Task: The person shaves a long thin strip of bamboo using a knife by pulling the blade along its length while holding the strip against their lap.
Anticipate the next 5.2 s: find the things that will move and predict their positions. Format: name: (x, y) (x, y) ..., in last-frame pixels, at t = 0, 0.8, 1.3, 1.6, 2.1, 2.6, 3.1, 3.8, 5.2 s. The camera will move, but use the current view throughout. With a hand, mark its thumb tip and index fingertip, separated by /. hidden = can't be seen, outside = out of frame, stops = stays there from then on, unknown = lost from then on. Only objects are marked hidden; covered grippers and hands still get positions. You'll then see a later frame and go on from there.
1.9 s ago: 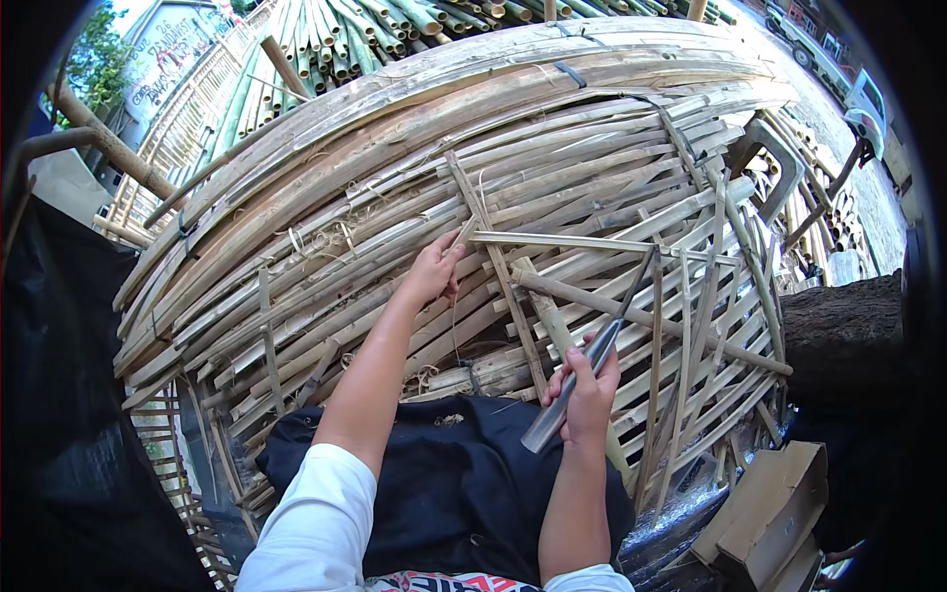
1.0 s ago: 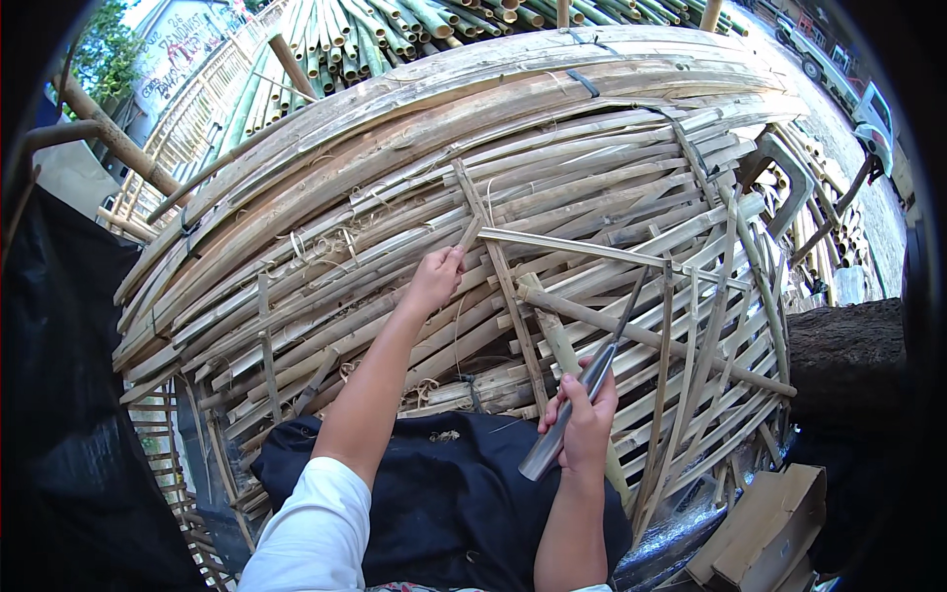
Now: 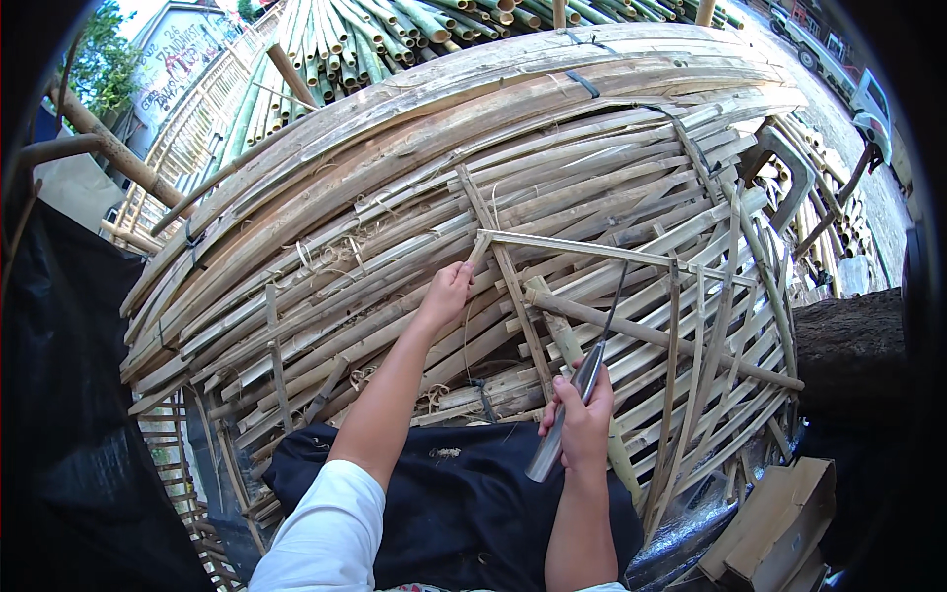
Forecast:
metal-handled knife: (584, 379) (570, 373) (566, 373) (562, 372) (562, 366) (556, 371) (551, 370) (550, 317) (534, 313)
left hand: (471, 261)/(473, 281) (476, 243)/(477, 223) (477, 247)/(479, 229) (475, 238)/(477, 227) (478, 250)/(478, 243) (477, 245)/(476, 232) (487, 240)/(484, 221) stops
right hand: (559, 377)/(573, 364) (541, 380)/(557, 373) (536, 384)/(555, 369) (534, 387)/(552, 376) (531, 390)/(553, 371) (530, 393)/(551, 373) (524, 395)/(546, 378) (526, 334)/(548, 321) (517, 333)/(537, 320)

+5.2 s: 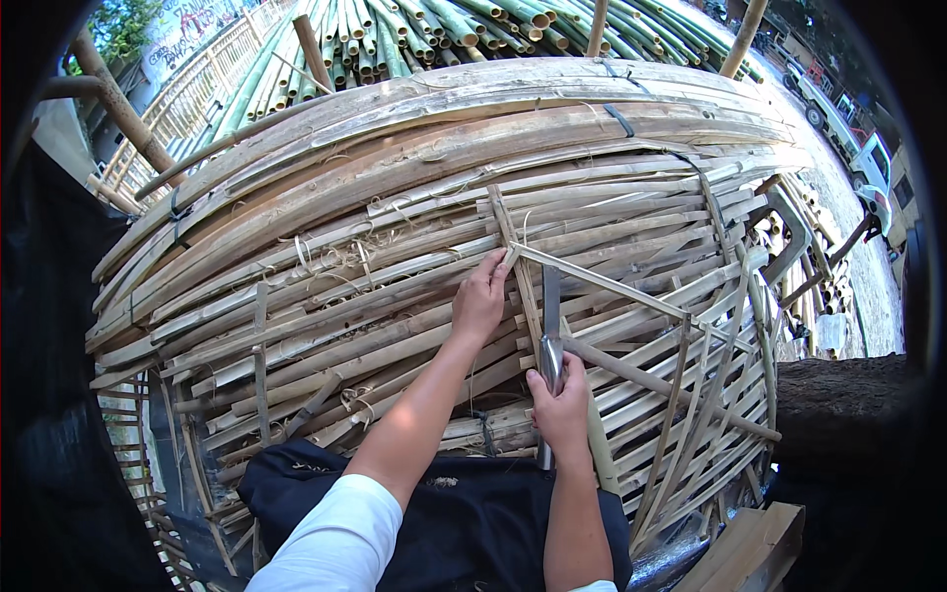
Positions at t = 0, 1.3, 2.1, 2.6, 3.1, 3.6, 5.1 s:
metal-handled knife: (550, 352) (550, 350) (541, 347) (544, 346) (558, 217) (542, 225) (541, 223)
angled frame of thin bamboo strips: (555, 263) (552, 263) (552, 258) (554, 260) (547, 253) (535, 252) (533, 252)
left hand: (502, 265)/(502, 252) (509, 268)/(499, 249) (512, 268)/(491, 255) (501, 283)/(484, 252) (505, 282)/(486, 250) (499, 282)/(479, 257) (497, 282)/(476, 259)
right hand: (533, 372)/(551, 359) (534, 373)/(552, 357) (530, 371)/(550, 332) (531, 373)/(552, 334) (555, 259)/(572, 248) (549, 260)/(564, 245) (548, 260)/(563, 244)

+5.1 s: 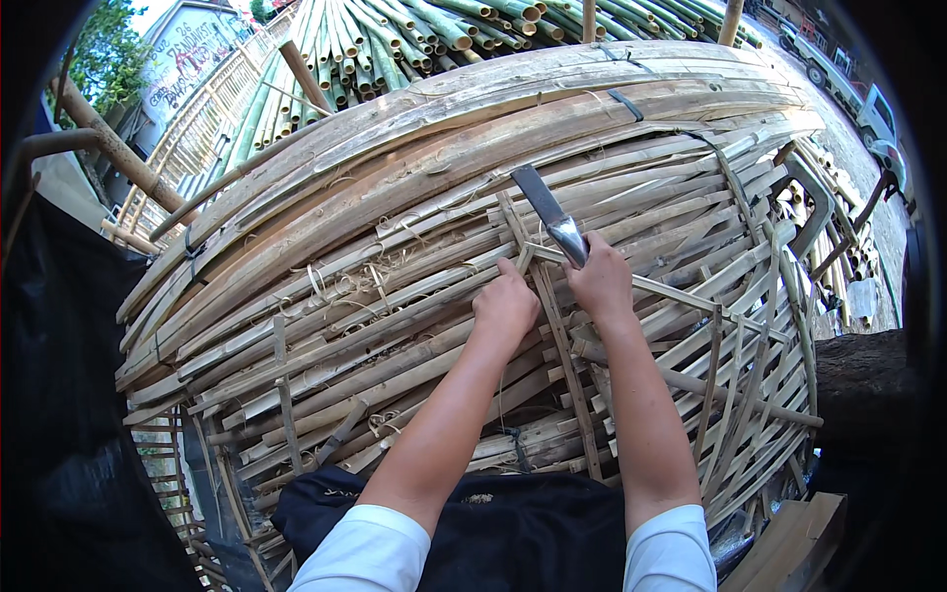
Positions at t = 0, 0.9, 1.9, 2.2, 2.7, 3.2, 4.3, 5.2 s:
metal-handled knife: (558, 225) (563, 275) (557, 265) (558, 258) (564, 249) (559, 260) (564, 265) (559, 269)
angled frame of thin bamboo strips: (553, 256) (590, 260) (532, 262) (533, 258) (552, 251) (533, 257) stops
right hand: (569, 263)/(584, 244) (589, 316)/(574, 277) (591, 293)/(565, 265) (599, 286)/(577, 255) (597, 287)/(572, 259) (598, 288)/(579, 257) (593, 288)/(573, 258) (601, 291)/(582, 261)

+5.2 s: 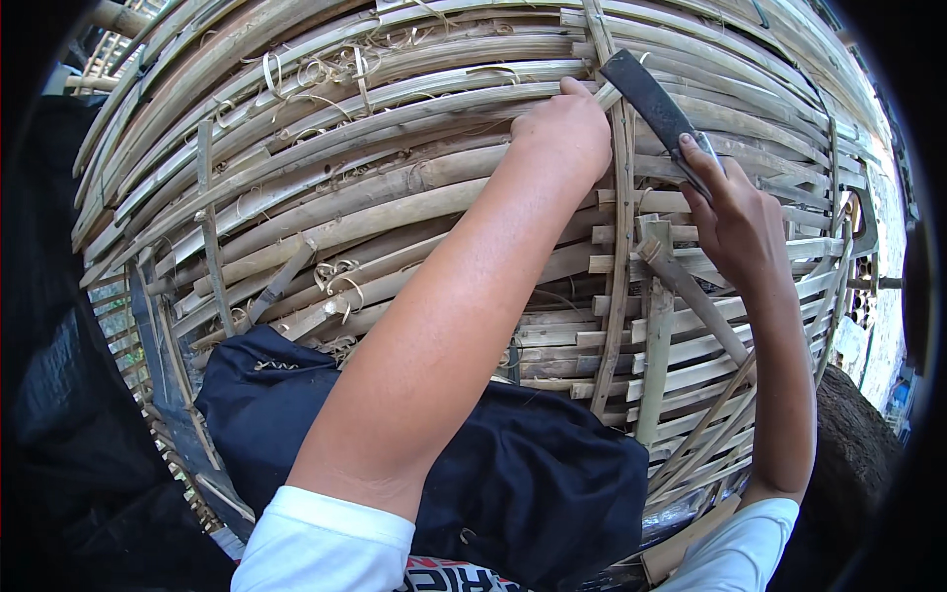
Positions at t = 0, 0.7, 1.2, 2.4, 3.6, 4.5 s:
metal-handled knife: (669, 127) (668, 134) (699, 103) (715, 330) (555, 356) (555, 356)
angled frame of thin bamboo strips: (610, 96) (618, 101) (662, 113) (621, 117) (686, 90) (876, 150)
left hand: (582, 143)/(555, 104) (587, 148)/(555, 104) (586, 143)/(557, 101) (576, 102)/(556, 49) (413, 285)/(393, 245) (420, 478)/(397, 454)
right hand: (698, 185)/(692, 133) (694, 178)/(694, 126) (721, 182)/(717, 122) (686, 390)/(739, 340) (693, 99)/(708, 89) unknown

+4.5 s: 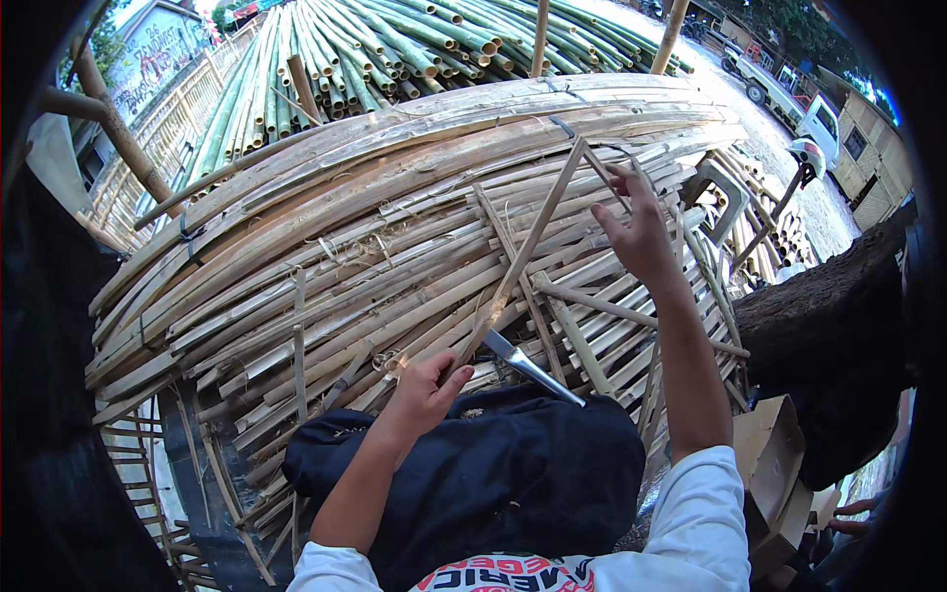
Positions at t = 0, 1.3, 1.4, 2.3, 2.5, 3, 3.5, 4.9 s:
angled frame of thin bamboo strips: (598, 166) (536, 253) stops
left hand: (467, 368)/(453, 379) (438, 414)/(437, 395) (433, 416)/(428, 396) (357, 500)/(344, 484) (367, 500)/(353, 485) outside/(562, 530) outside/(582, 585) (315, 535)/(299, 530)
right hand: (596, 214)/(605, 178) outside outside (623, 391)/(639, 372) (574, 419)/(588, 388) outside/(480, 521) outside (552, 498)/(545, 476)

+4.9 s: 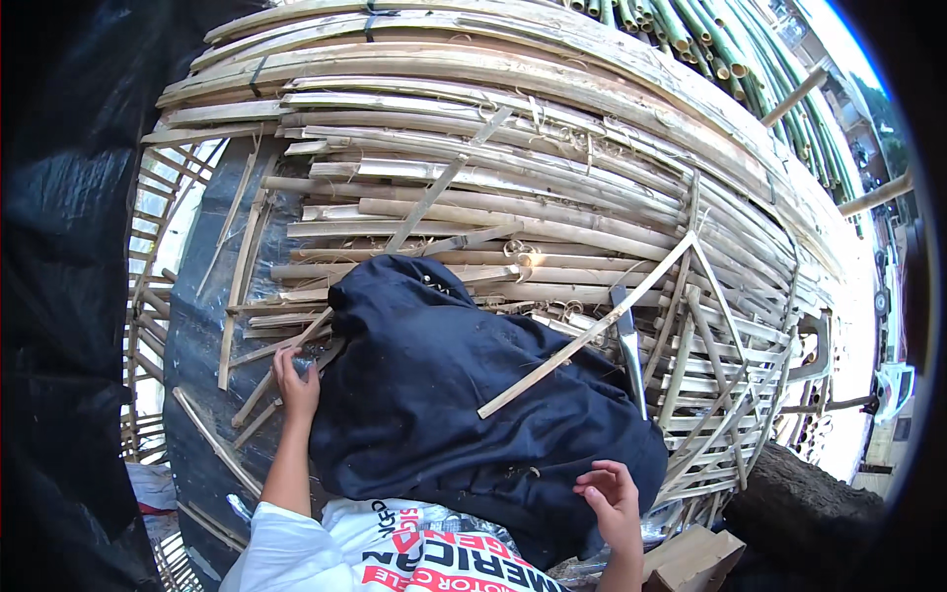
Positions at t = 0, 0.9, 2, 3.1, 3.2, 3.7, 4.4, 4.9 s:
left hand: (309, 364)/(297, 350) (386, 416)/(347, 351) (340, 396)/(307, 363) (340, 406)/(290, 361) stops
right hand: (584, 489)/(592, 464) (690, 479)/(697, 484) (691, 498)/(694, 497) (743, 459)/(748, 459) stops

